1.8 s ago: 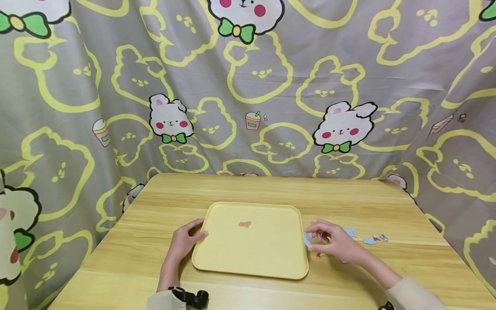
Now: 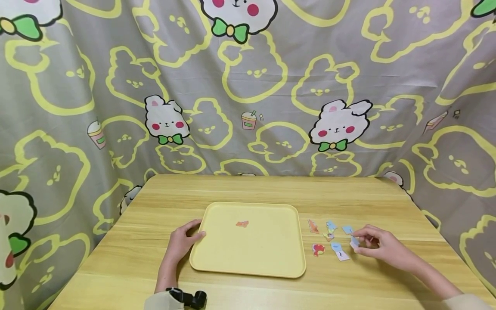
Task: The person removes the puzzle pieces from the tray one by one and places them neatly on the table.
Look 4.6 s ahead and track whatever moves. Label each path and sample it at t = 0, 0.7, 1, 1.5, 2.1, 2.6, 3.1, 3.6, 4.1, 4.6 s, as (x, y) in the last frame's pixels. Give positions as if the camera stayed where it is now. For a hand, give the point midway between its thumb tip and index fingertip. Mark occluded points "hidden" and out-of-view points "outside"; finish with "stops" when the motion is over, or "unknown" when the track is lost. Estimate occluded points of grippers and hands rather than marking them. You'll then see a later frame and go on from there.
right hand: (356, 246) (356, 252) (356, 252) (356, 253) (346, 245) (311, 234) (278, 224) (257, 220) (247, 222) (244, 229)

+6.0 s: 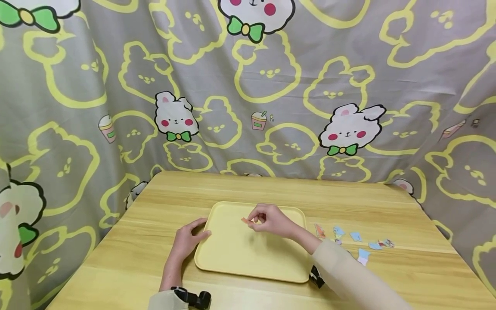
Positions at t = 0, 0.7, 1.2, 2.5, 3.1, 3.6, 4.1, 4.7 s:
orange puzzle piece: (246, 221) (262, 219) (284, 224) (339, 239) (363, 243) (377, 246) (382, 250) (383, 257)
right hand: (248, 227) (265, 226) (286, 230) (343, 246) (367, 251) (383, 252) (387, 258) (391, 263)

